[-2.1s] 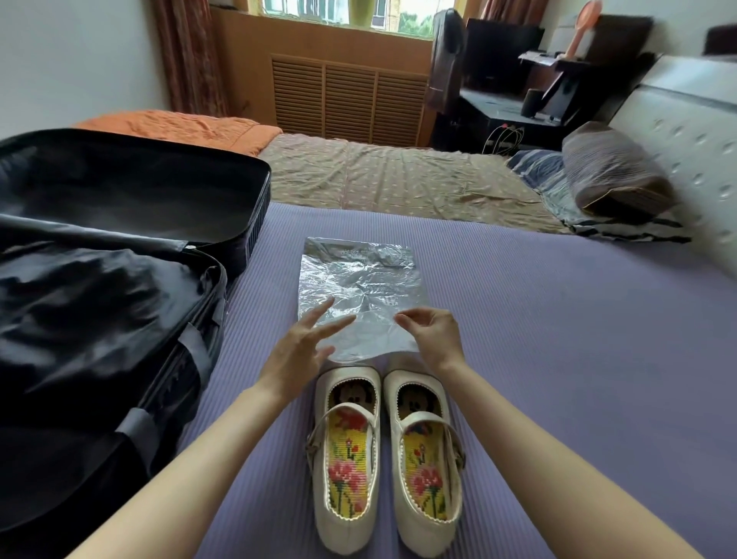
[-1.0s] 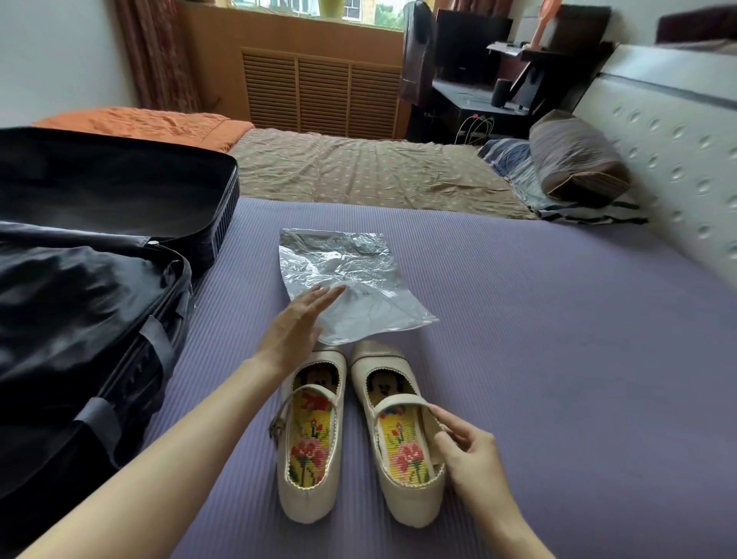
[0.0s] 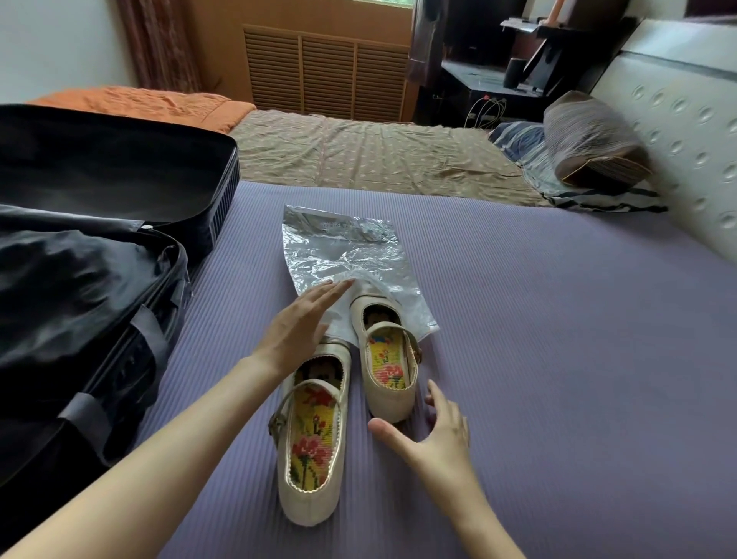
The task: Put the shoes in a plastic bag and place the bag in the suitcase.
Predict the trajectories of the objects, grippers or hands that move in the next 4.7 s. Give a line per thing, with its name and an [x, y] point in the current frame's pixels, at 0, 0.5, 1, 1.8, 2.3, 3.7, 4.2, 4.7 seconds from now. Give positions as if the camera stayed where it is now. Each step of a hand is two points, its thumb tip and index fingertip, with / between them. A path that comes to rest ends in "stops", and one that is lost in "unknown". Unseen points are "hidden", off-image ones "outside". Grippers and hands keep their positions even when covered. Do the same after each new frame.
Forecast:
cream Mary Jane shoe with floral insole: [386, 355] [375, 324] [381, 298] [376, 285] [362, 280] stops
cream Mary Jane shoe with floral insole: [312, 433] [312, 433] [312, 433] [312, 433] [312, 433] [339, 362] [317, 350] [315, 338]
clear plastic zip bag: [351, 265] [350, 260] [344, 262] [343, 267] [338, 266] [331, 264] [330, 270] [327, 269]
left hand: [325, 320]/[346, 271] [326, 320]/[347, 266] [324, 320]/[352, 270] [319, 323]/[336, 272] [316, 327]/[327, 274] [278, 328]/[295, 283] [281, 339]/[296, 289] [282, 324]/[282, 276]
right hand: [371, 419]/[425, 373] [371, 355]/[392, 330] [393, 312]/[399, 307] [388, 321]/[404, 321] [369, 332]/[386, 333] [381, 351]/[360, 344] [315, 412]/[358, 353] [313, 390]/[345, 345]

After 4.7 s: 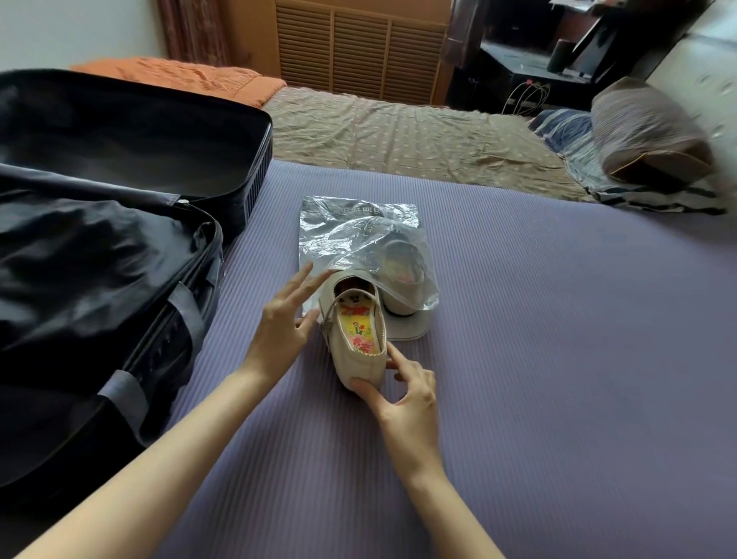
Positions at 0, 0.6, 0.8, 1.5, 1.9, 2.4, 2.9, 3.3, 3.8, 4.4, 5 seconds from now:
cream Mary Jane shoe with floral insole: [398, 269] [398, 269] [398, 269] [398, 269] [400, 270] [407, 339] [409, 352] [412, 356] [413, 354] [415, 361] [418, 362]
cream Mary Jane shoe with floral insole: [355, 328] [341, 283] [339, 281] [335, 269] [338, 267] [337, 330] [339, 350] [343, 351] stops
clear plastic zip bag: [367, 256] [364, 257] [364, 257] [366, 264] [368, 266] [376, 325] [378, 343] [382, 346] stops
left hand: [317, 310]/[321, 260] [314, 313]/[325, 266] [315, 311]/[322, 264] [309, 316]/[298, 296] [306, 315]/[286, 301] [276, 391]/[253, 367] [402, 479]/[375, 455] [466, 450]/[414, 446] [453, 437]/[401, 442] [355, 436]/[308, 443] [353, 433]/[308, 436]
right hand: [350, 382]/[384, 337] [332, 310]/[364, 285] [329, 303]/[361, 284] [451, 323]/[446, 329] [448, 312]/[444, 327] [469, 414]/[463, 435] [467, 443]/[461, 445] [469, 441]/[463, 447] [472, 433]/[471, 450] [491, 437]/[485, 452] [389, 440]/[394, 443]

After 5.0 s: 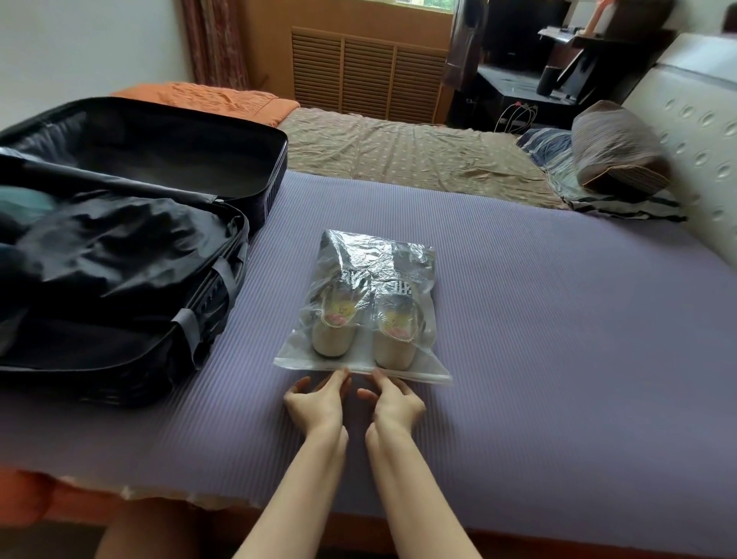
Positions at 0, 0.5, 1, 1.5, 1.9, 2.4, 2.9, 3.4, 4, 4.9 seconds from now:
cream Mary Jane shoe with floral insole: [396, 323] [411, 325] [433, 325] [437, 312] [418, 295] [316, 220] [82, 204] [71, 246] [53, 253] [75, 258]
cream Mary Jane shoe with floral insole: [337, 311] [349, 322] [371, 340] [384, 339] [387, 332] [282, 279] [35, 271] [33, 313] [14, 320] [41, 331]
clear plastic zip bag: [370, 307] [381, 313] [395, 327] [404, 325] [398, 320] [292, 256] [70, 244] [65, 282] [56, 287] [83, 294]
left hand: [344, 369]/[310, 373] [322, 390]/[289, 382] [313, 276]/[298, 267] [346, 258]/[326, 253] [333, 263]/[339, 266] [188, 180]/[205, 189] outside outside outside outside/[5, 243]
right hand: [370, 375]/[374, 376] [410, 380]/[409, 379] [439, 362]/[455, 365] [454, 349]/[484, 339] [460, 318]/[483, 294] [379, 229]/[367, 221] [124, 200]/[172, 191] [132, 255]/[137, 251] [34, 307]/[90, 224] [54, 319]/[108, 252]

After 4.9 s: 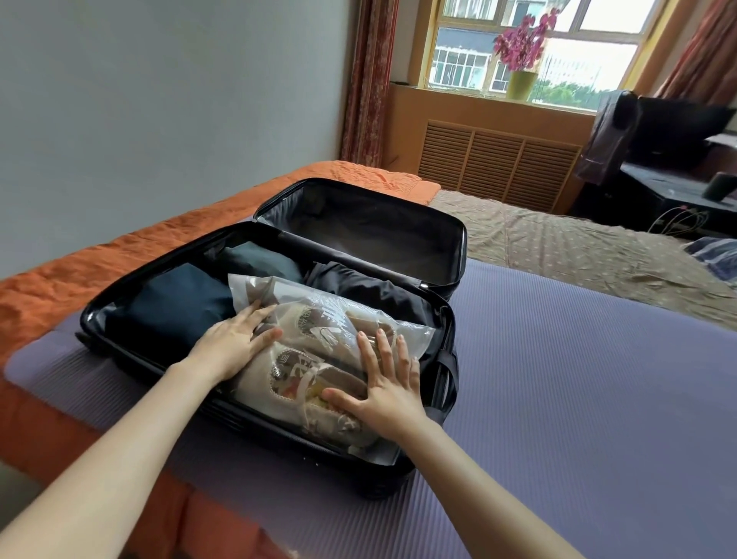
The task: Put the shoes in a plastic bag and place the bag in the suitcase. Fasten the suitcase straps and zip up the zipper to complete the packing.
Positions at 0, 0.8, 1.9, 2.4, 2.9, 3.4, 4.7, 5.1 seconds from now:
cream Mary Jane shoe with floral insole: [334, 328] [334, 328] [334, 328] [390, 327] [609, 412] [686, 443] [722, 459] [722, 459]
cream Mary Jane shoe with floral insole: [305, 392] [305, 392] [305, 392] [373, 387] [624, 492] [716, 533] outside outside
clear plastic zip bag: [324, 360] [321, 357] [325, 359] [376, 355] [596, 440] [670, 474] [718, 492] [718, 492]
black hard-shell suitcase: [288, 313] [288, 313] [298, 314] [337, 317] [518, 374] [568, 392] stops
dark suitcase strap with buckle: [449, 375] [449, 375] [449, 375] [504, 368] outside outside outside outside
left hand: [281, 328]/[276, 303] [304, 350]/[306, 306] [195, 342]/[116, 330] [231, 379]/[181, 340] [456, 451]/[402, 402] [535, 492]/[476, 433] [681, 515]/[653, 438] [736, 478]/[712, 423]
right hand: [326, 390]/[362, 330] [308, 385]/[336, 318] [424, 394]/[439, 377] [492, 377]/[498, 347] outside outside outside outside

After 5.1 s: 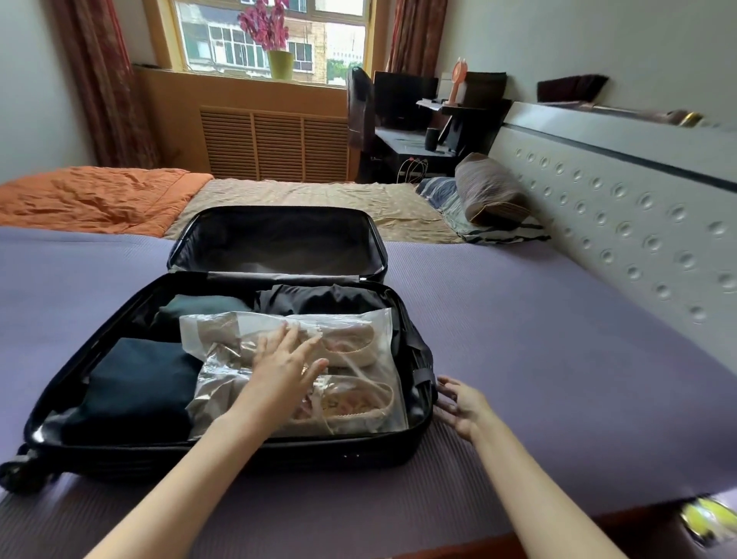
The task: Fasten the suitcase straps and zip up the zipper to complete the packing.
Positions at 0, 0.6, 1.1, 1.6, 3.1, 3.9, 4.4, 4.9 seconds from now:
dark suitcase strap with buckle: [430, 380] [456, 373] [463, 389] [481, 386] [462, 355] [301, 330] [227, 308] [220, 315]
left hand: [325, 355]/[320, 322] [439, 371]/[437, 337] [454, 379]/[456, 370] [453, 388]/[458, 366] [458, 362]/[466, 360] [284, 321]/[282, 310] [145, 321]/[157, 312] [70, 365]/[87, 375]
right hand: [445, 391]/[435, 382] [463, 377]/[461, 373] [470, 402]/[464, 383] [502, 394]/[495, 392] [471, 353]/[464, 346] [291, 317]/[291, 322] [218, 297]/[216, 307] [214, 307]/[211, 316]

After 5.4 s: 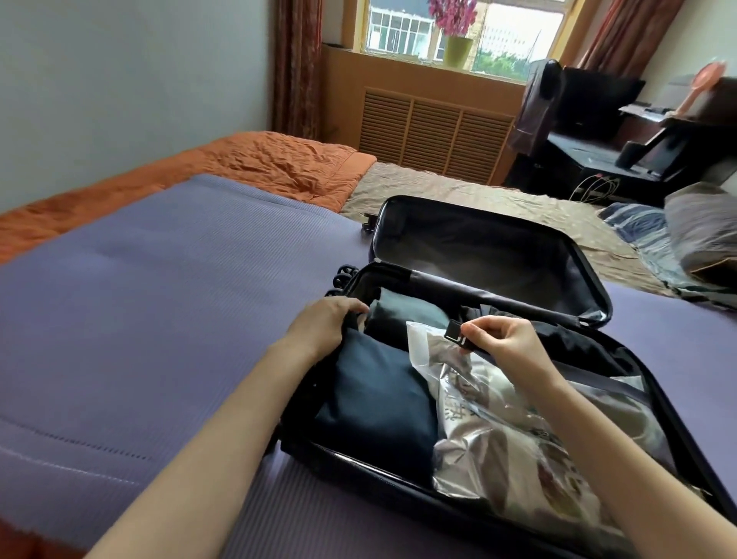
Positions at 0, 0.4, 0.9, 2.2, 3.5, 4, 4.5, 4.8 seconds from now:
dark suitcase strap with buckle: [468, 340] [474, 343] [482, 343] [484, 352] [487, 359] [486, 360] [496, 360] [498, 365]
dark suitcase strap with buckle: [349, 322] [356, 320] [367, 305] [351, 310] [396, 338] [377, 331] [430, 370] [420, 375]
left hand: [332, 316]/[366, 300] [361, 312]/[365, 312] [367, 291]/[372, 297] [355, 312]/[357, 311] [417, 317]/[408, 322] [358, 347]/[356, 321] [438, 367]/[429, 347] [411, 376]/[415, 370]
right hand: [460, 325]/[457, 334] [466, 328]/[462, 336] [474, 331]/[470, 337] [474, 339]/[471, 346] [477, 342]/[473, 350] [477, 345]/[472, 352] [487, 343]/[483, 351] [488, 347]/[485, 354]

